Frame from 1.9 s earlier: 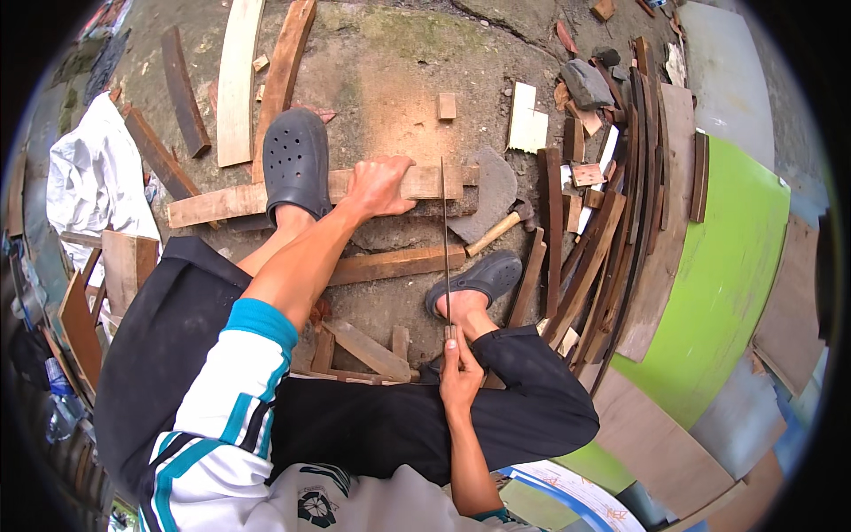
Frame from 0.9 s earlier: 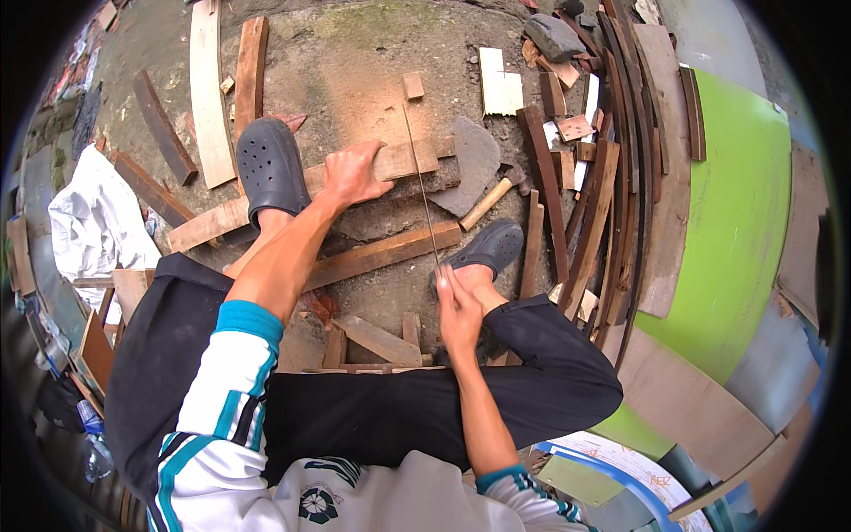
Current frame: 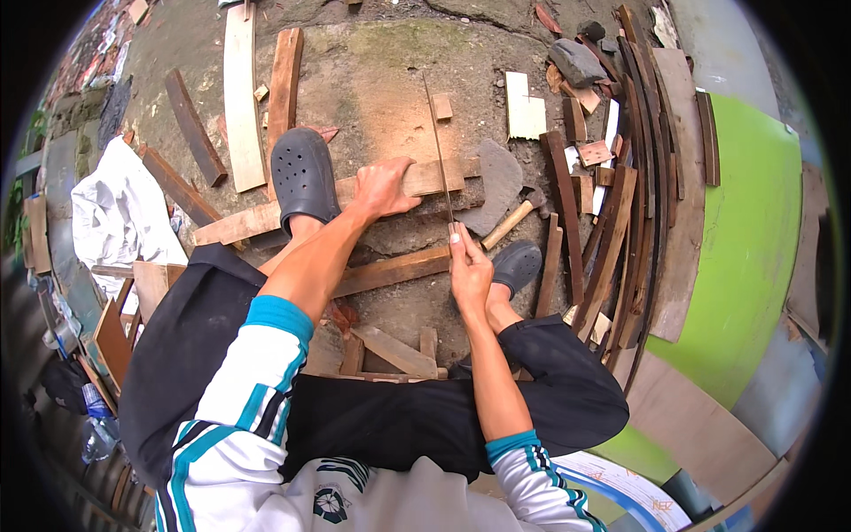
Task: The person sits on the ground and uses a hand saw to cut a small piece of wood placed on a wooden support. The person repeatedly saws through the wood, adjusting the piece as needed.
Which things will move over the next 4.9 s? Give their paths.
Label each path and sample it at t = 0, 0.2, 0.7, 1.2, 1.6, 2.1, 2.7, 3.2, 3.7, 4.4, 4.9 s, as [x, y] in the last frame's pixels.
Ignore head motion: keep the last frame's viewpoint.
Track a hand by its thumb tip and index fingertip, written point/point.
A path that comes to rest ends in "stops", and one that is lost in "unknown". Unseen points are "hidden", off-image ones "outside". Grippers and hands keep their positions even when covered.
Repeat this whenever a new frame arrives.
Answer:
hand saw: [441, 166] [447, 230] [455, 251] [456, 257] [456, 256] [450, 238] [442, 195] [452, 250] [454, 247] [445, 216] [457, 269]
left hand: [416, 200]/[410, 166] [412, 200]/[406, 166] [411, 201]/[406, 167] [413, 202]/[408, 166] [413, 199]/[407, 163] [412, 203]/[410, 166] [428, 198]/[409, 165] [417, 185]/[394, 171] stops
right hand: [457, 267]/[463, 256] [458, 303]/[462, 291] [466, 318]/[470, 307] [464, 325]/[472, 311] [470, 331]/[475, 318] [463, 321]/[471, 305] [446, 274]/[460, 243] [463, 339]/[470, 313] [465, 323]/[471, 298] [456, 300]/[463, 274] [468, 352]/[478, 324]

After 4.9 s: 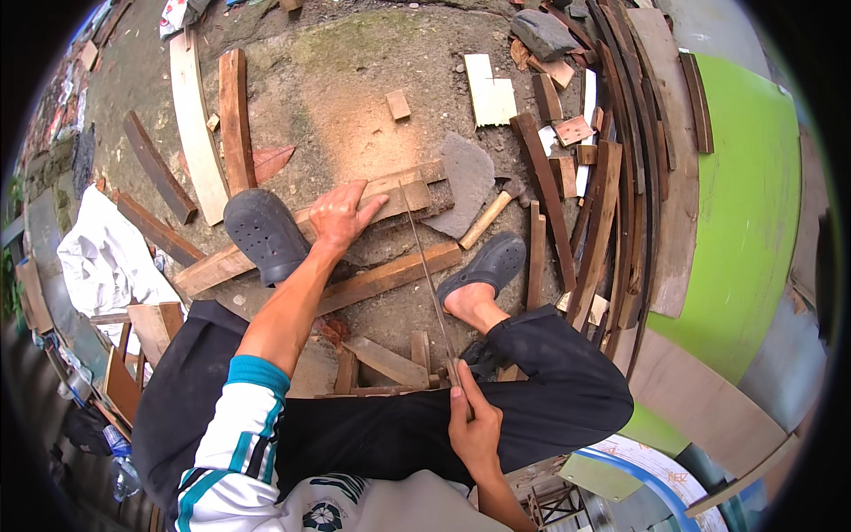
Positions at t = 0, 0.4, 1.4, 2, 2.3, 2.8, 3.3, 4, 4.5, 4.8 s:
hand saw: [432, 290] [421, 255] [409, 212] [409, 206] [403, 188] [400, 187] [412, 217] [405, 223] [412, 252] [403, 219]
long light-brown wooden plank: [306, 230] [306, 228] [306, 229] [305, 229] [306, 228] [308, 228] [307, 228] [307, 214] [304, 206] [301, 203]
left hand: [384, 196]/[364, 183] [385, 195]/[365, 182] [386, 194]/[367, 180] [390, 196]/[371, 182] [390, 194]/[370, 181] [391, 192]/[371, 182] [392, 192]/[372, 182] [394, 209]/[363, 163] [395, 200]/[362, 157] [390, 195]/[360, 150]
right hand: [451, 375]/[459, 346] [446, 351]/[451, 322] [440, 313]/[444, 286] [433, 301]/[437, 275] [430, 284]/[435, 258] [429, 280]/[436, 253] [439, 310]/[444, 283] [404, 301]/[425, 250] [434, 336]/[445, 297] [416, 295]/[426, 259]

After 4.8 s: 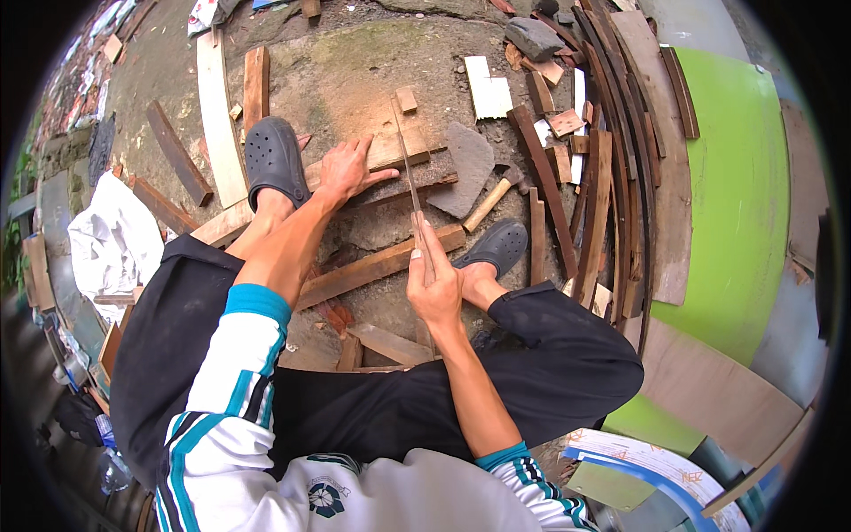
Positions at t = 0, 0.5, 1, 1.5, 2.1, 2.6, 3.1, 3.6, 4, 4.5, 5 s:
hand saw: [410, 180] [418, 184] [423, 205] [410, 181] [421, 209] [410, 174] [411, 171] [418, 179] [421, 200] [535, 177] [517, 178]
long light-brown wooden plank: [314, 181] [319, 172] [319, 181] [317, 191] [316, 192] [318, 190] [314, 192] [307, 198] stops
left hand: [397, 175]/[369, 136] [385, 171]/[361, 126] [378, 180]/[361, 137] [390, 161]/[364, 143] [386, 187]/[369, 156] [388, 186]/[370, 153] [372, 214]/[361, 159] [368, 233]/[365, 178] [376, 216]/[364, 176] [446, 235]/[453, 192] [381, 208]/[372, 156]
right hand: [421, 252]/[431, 217] [417, 246]/[425, 211] [429, 267]/[437, 233] [424, 245]/[428, 226] [441, 281]/[443, 263] [427, 244]/[430, 227] [422, 210]/[423, 196] [420, 211]/[429, 196] [439, 273]/[449, 239] [543, 238]/[551, 211] [527, 235]/[539, 210]

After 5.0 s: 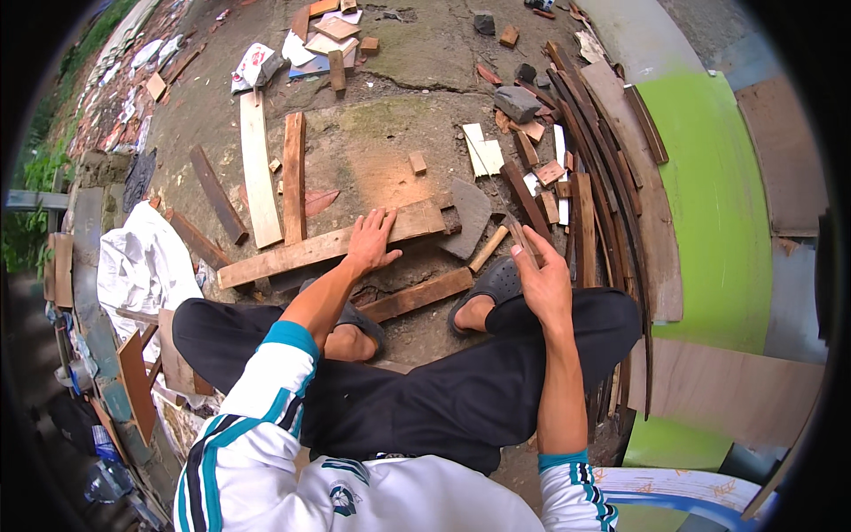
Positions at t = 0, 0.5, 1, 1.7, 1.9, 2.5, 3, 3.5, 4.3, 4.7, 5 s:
hand saw: [503, 206] [483, 222] [487, 221] [496, 202] [490, 196] [495, 225] [491, 225] [499, 226] [455, 240] [429, 240] [431, 250]
long light-brown wooden plank: [332, 245] [329, 245] [335, 241] [361, 238] [364, 242] [323, 268] [327, 258] [331, 258] [326, 246] stops
left hand: [398, 254]/[391, 209] [391, 259]/[371, 228] [412, 241]/[398, 205] [408, 178]/[402, 178] [413, 182]/[404, 189] [412, 243]/[399, 229] [406, 244]/[393, 221] [406, 244]/[394, 224] [397, 237]/[390, 216] [396, 224]/[384, 204] [397, 234]/[387, 212]
right hand: [515, 247]/[524, 231] [499, 258]/[509, 242] [502, 260]/[513, 243] [511, 250]/[519, 233] [510, 252]/[517, 235] [512, 268]/[519, 252] [509, 265]/[515, 250] [514, 265]/[522, 250] [470, 306]/[481, 275] [452, 300]/[459, 275] [456, 307]/[461, 281]

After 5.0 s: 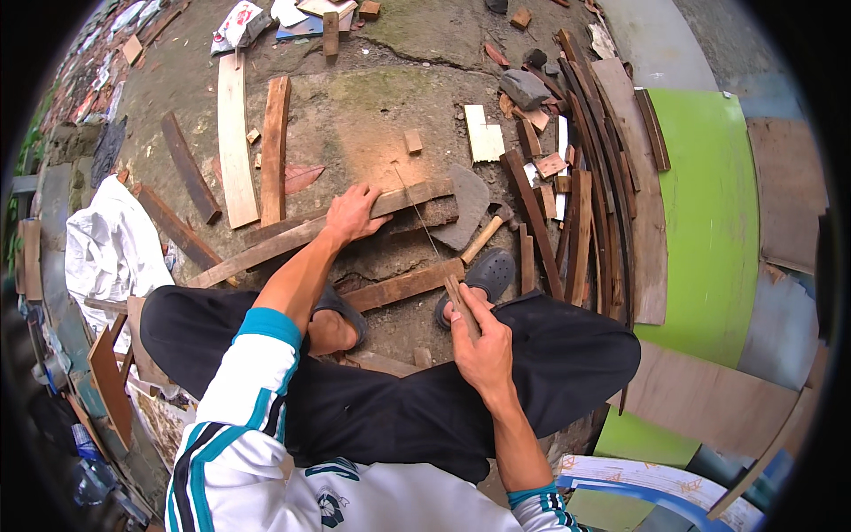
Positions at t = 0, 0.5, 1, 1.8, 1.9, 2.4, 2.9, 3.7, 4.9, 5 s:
hand saw: [435, 250] [436, 258] [440, 262] [438, 243] [427, 230] [422, 211] [428, 244] [509, 191] [472, 206] [475, 205]
left hand: [387, 219]/[376, 194] [385, 218]/[369, 197] [387, 221]/[380, 196] [385, 218]/[376, 198] [383, 222]/[374, 201] [382, 219]/[374, 196] [383, 218]/[376, 196] [391, 224]/[384, 199] [328, 242]/[328, 203] [315, 246]/[317, 211]
right hand: [460, 315]/[465, 286] [446, 331]/[455, 295] [452, 359]/[463, 309] [445, 314]/[453, 274] [433, 291]/[439, 257] [424, 278]/[431, 244] [434, 309]/[444, 271] [535, 261]/[531, 234] [488, 255]/[486, 233] [489, 253]/[485, 232]

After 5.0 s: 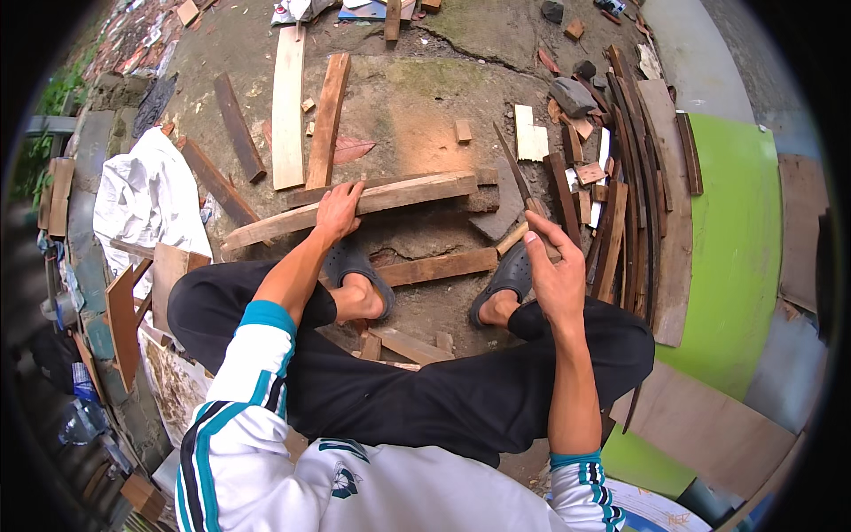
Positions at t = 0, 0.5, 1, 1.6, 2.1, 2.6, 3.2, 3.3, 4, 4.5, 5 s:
hand saw: [523, 189] [515, 141] [402, 169] [501, 122] [511, 134] [502, 145] [410, 170] [435, 144] [602, 167] [615, 170] [571, 226]
long light-brown wooden plank: [350, 202] [363, 235] [365, 221] [433, 163] [449, 172] [444, 189] [395, 231] [379, 224] [385, 212] stops
dark wooden support beam: [391, 210] [391, 210] [391, 210] [384, 207] [391, 237] [385, 228] [404, 232] stops
left hand: [356, 216]/[363, 183] [358, 239]/[365, 218] [345, 224]/[354, 196] [397, 225]/[403, 169] [391, 256]/[399, 202] [391, 242]/[395, 195] [384, 243]/[397, 214] [380, 237]/[394, 210] [381, 214]/[380, 207] [379, 217]/[379, 207] [424, 231]/[420, 203]
right hand: [530, 235]/[528, 216] [464, 239]/[485, 200] [416, 245]/[422, 216] [505, 229]/[518, 192] [509, 235]/[523, 200] [501, 248]/[509, 214] [444, 229]/[451, 213] [458, 201]/[469, 193] [602, 219]/[595, 216] [615, 230]/[604, 226] [582, 282]/[594, 257]

